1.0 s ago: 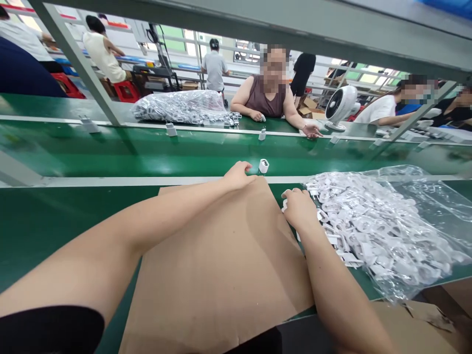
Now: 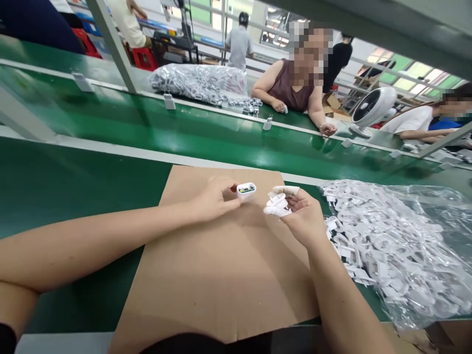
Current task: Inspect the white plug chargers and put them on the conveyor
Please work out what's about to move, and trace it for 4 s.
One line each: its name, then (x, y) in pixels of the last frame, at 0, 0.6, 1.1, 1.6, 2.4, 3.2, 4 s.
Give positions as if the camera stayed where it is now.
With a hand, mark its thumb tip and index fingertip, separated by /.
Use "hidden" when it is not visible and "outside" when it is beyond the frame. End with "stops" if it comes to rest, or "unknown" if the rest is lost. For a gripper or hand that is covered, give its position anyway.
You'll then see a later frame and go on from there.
white plug charger body: (246, 192) (221, 200) (217, 203) (216, 203) (212, 194) (204, 195) (202, 197)
white plastic charger end cap: (279, 203) (253, 191) (234, 202) (231, 202) (234, 196) hidden hidden
left hand: (243, 198)/(244, 193) (238, 212)/(236, 206) (238, 213)/(239, 206) (239, 213)/(236, 208) (229, 203)/(235, 195) (218, 205)/(231, 191) (221, 201)/(226, 200)
right hand: (264, 208)/(274, 190) (246, 202)/(254, 181) (242, 202)/(238, 196) (241, 202)/(234, 195) unknown

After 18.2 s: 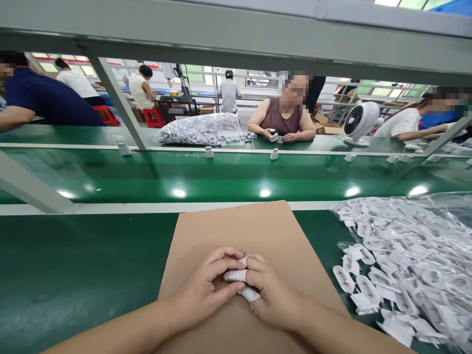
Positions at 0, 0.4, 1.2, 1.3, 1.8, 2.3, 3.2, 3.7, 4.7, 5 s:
left hand: (238, 282)/(248, 269) (239, 291)/(252, 283) (235, 295)/(248, 287) (235, 296)/(249, 288) (233, 299)/(245, 302) (239, 287)/(247, 289) (244, 292)/(255, 288) (239, 284)/(248, 280) (237, 264)/(242, 274) (237, 265)/(241, 275)
right hand: (241, 286)/(224, 279) (238, 300)/(226, 301) (240, 303)/(224, 298) (241, 302)/(225, 299) (240, 306)/(230, 309) (237, 298)/(229, 301) (233, 301)/(223, 294) (234, 292)/(236, 292) (264, 241)/(255, 243) (268, 236)/(260, 240)

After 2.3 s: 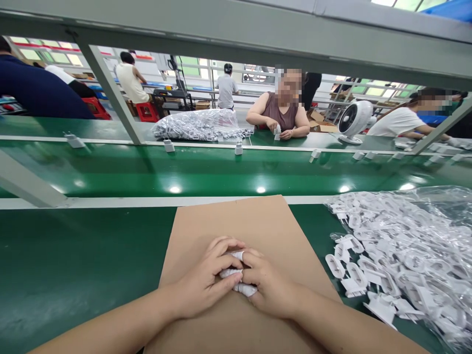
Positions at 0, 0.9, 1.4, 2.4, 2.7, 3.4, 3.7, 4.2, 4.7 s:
left hand: (237, 275)/(245, 276) (242, 279)/(252, 275) (237, 272)/(246, 269) (235, 254)/(239, 263) (235, 255)/(239, 265) (241, 266)/(239, 257) (240, 265)/(241, 264) (238, 261)/(244, 262) (237, 256)/(241, 268)
right hand: (235, 285)/(228, 289) (231, 288)/(222, 282) (232, 280)/(234, 280) (261, 231)/(253, 233) (265, 227)/(257, 231) (240, 266)/(242, 268) (240, 262)/(235, 268) (240, 271)/(225, 266) (238, 276)/(226, 266)

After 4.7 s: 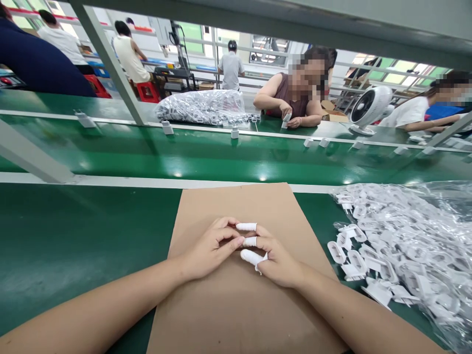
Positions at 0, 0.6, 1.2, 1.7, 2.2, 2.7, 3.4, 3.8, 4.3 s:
left hand: (242, 237)/(244, 249) (244, 243)/(246, 250) (242, 250)/(247, 245) (244, 247)/(247, 245) (245, 249)/(247, 250) (245, 249)/(246, 251) (248, 261)/(247, 259) (245, 252)/(237, 266) (247, 263)/(248, 267)
right hand: (243, 255)/(230, 246) (241, 257)/(229, 250) (240, 257)/(231, 248) (241, 257)/(231, 249) (239, 261)/(232, 258) (239, 261)/(232, 259) (235, 284)/(224, 256) (234, 283)/(225, 260) (234, 287)/(226, 270)

